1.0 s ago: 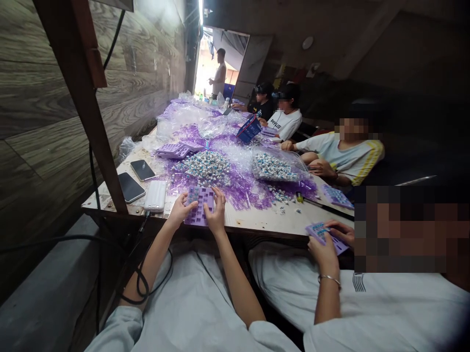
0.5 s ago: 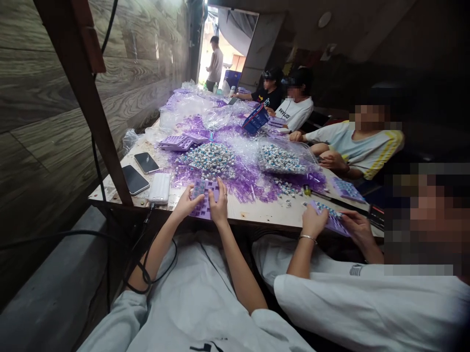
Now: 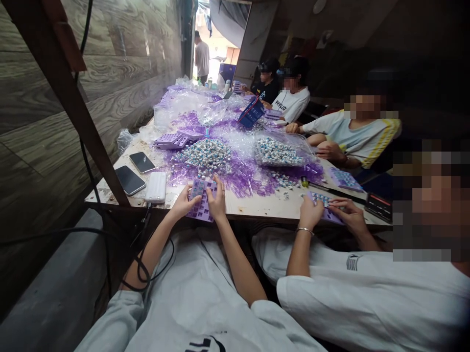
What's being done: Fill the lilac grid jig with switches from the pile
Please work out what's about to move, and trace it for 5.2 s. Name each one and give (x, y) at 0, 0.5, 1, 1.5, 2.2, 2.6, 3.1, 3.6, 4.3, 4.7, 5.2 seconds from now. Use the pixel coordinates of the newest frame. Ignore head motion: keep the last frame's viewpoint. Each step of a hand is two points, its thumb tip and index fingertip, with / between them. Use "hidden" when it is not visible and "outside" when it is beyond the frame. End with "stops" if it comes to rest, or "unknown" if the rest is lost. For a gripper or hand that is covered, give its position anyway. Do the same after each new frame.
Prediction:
lilac grid jig: (202, 198) (203, 198) (202, 199) (204, 199) (202, 199) (202, 197) (202, 194) (200, 193) (199, 188) stops
small blue and white switch: hidden hidden hidden hidden hidden hidden hidden (214, 178) (215, 177) (209, 185) (196, 192)
left hand: (205, 197)/(199, 189) (200, 195)/(198, 187) (200, 193)/(199, 184) (201, 198)/(203, 182) (200, 198)/(200, 183) (202, 198)/(198, 183) (203, 192)/(196, 185) (200, 189)/(196, 183) (197, 191)/(189, 175) (198, 189)/(192, 175) (195, 186)/(196, 179)

